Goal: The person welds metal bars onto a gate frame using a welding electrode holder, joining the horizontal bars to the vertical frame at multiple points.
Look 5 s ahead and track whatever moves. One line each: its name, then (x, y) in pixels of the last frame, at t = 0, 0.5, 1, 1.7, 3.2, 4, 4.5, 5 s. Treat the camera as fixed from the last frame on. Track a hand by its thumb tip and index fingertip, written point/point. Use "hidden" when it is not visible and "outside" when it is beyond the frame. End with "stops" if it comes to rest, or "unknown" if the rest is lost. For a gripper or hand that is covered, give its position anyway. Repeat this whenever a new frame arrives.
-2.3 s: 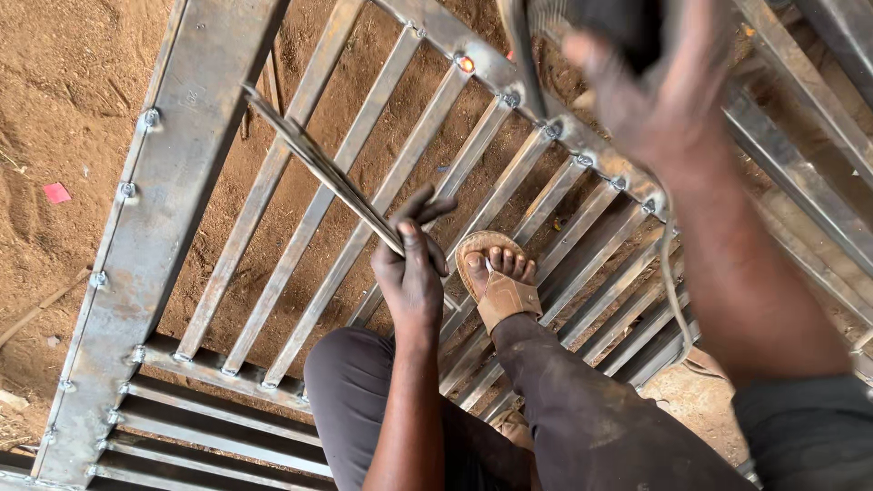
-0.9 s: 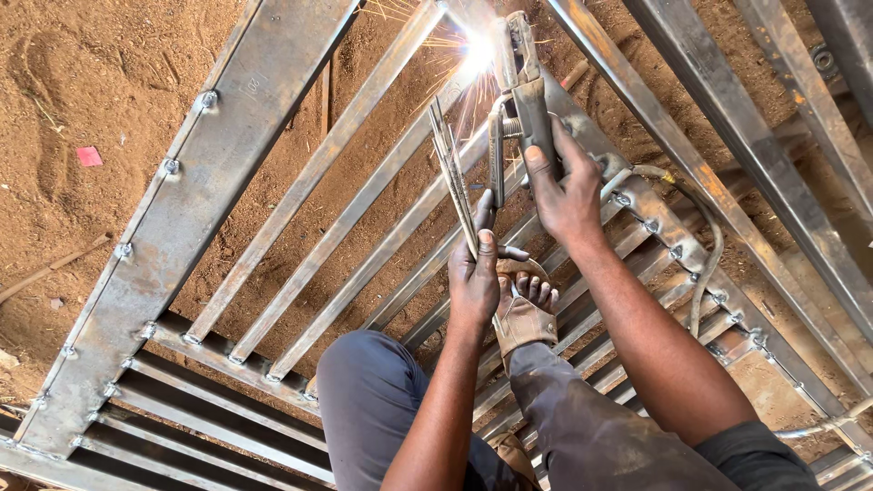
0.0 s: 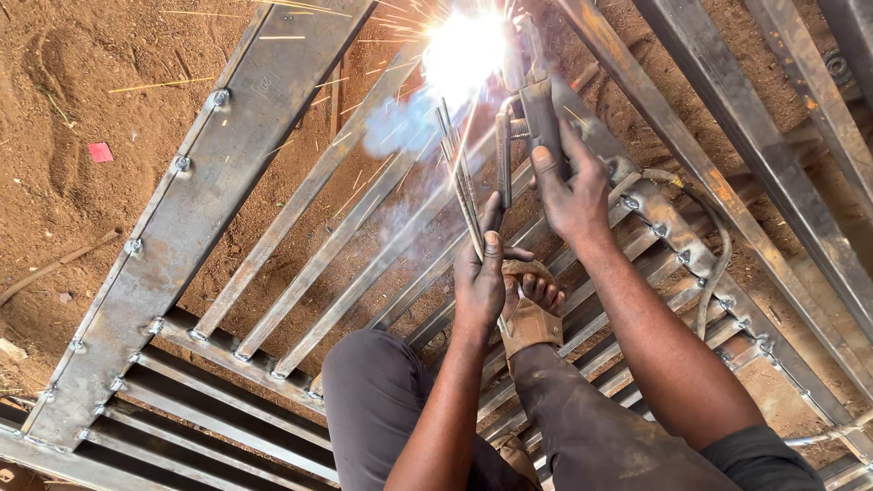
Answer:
welding electrode holder: (535, 98) (537, 103) (535, 102) (537, 104) (635, 127) (641, 106) (644, 94) (617, 87)
bundle of welding rods: (462, 184) (462, 186) (461, 187) (463, 190) (611, 262) (442, 209) (456, 174) (458, 188)
left hand: (494, 230)/(494, 194) (493, 233)/(516, 246) (492, 238)/(502, 223) (493, 234)/(496, 201) (574, 300)/(579, 262) (461, 263)/(469, 265) (463, 232)/(456, 243) (465, 201)/(451, 207)
right hand: (535, 150)/(550, 117) (536, 152)/(557, 117) (534, 152)/(551, 120) (534, 153)/(549, 122) (622, 224)/(667, 149) (648, 140)/(691, 82) (644, 160)/(691, 115) (629, 146)/(668, 91)

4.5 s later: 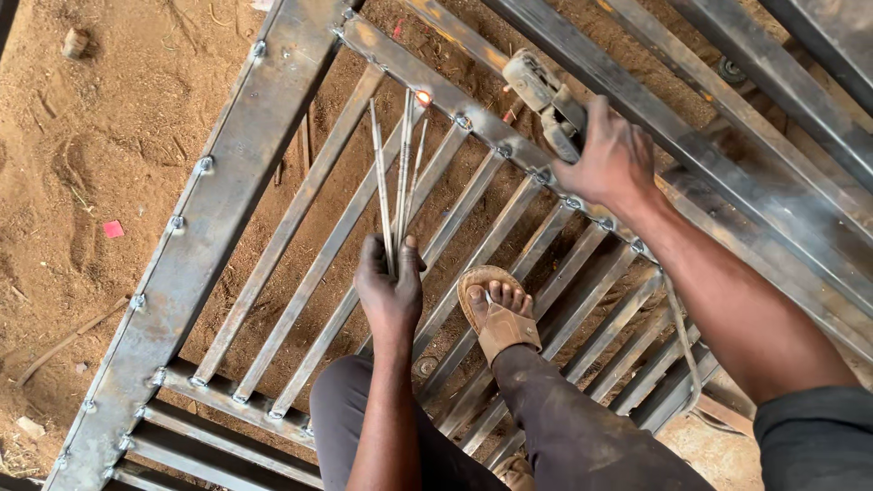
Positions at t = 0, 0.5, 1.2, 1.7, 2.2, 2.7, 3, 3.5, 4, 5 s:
welding electrode holder: (550, 106) (532, 106) (547, 84) (606, 104) (607, 128) (602, 131) (611, 131) (562, 208) (499, 193) (529, 229)
bundle of welding rods: (396, 191) (401, 203) (396, 122) (448, 133) (456, 139) (485, 130) (369, 193) (429, 253) (478, 255) (540, 310)
single welding rod: hidden hidden (453, 73) (504, 118) (516, 122) (517, 128) (455, 124) (469, 97) (412, 91) (440, 133)
left hand: (410, 239)/(406, 251) (408, 213)/(399, 221) (419, 122)/(395, 147) (477, 150)/(451, 163) (481, 160)/(455, 166) (500, 145)/(467, 149) (356, 189)/(364, 180) (479, 278)/(488, 266) (487, 289)/(488, 292) (503, 330)/(502, 284)
right hand: (564, 160)/(593, 116) (555, 152)/(574, 102) (570, 145)/(586, 98) (638, 157)/(600, 116) (634, 187)/(587, 156) (620, 201)/(602, 146) (600, 198)/(607, 147) (534, 275)/(563, 204) (478, 264)/(508, 193) (506, 280)/(534, 224)

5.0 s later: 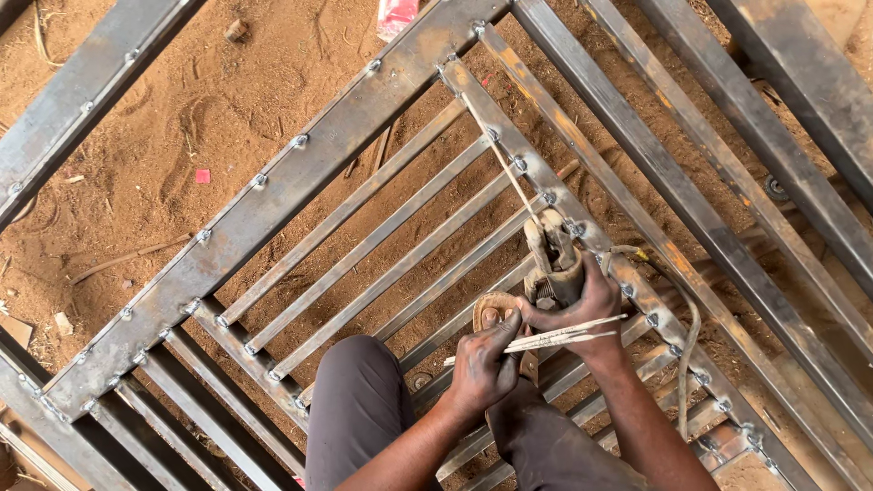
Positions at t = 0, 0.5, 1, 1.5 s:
welding electrode holder: (554, 259) (602, 241) (548, 264) (581, 255)
bundle of welding rods: (546, 340) (548, 347) (537, 351) (546, 358)
single welding rod: (501, 158) (531, 142) (494, 159) (518, 154)
left hand: (506, 350)/(517, 306) (512, 353)/(542, 303) (513, 354)/(516, 309) (517, 358)/(532, 304)
right hand: (522, 298)/(559, 257) (557, 274)/(589, 240) (522, 301)/(564, 256) (538, 293)/(575, 254)

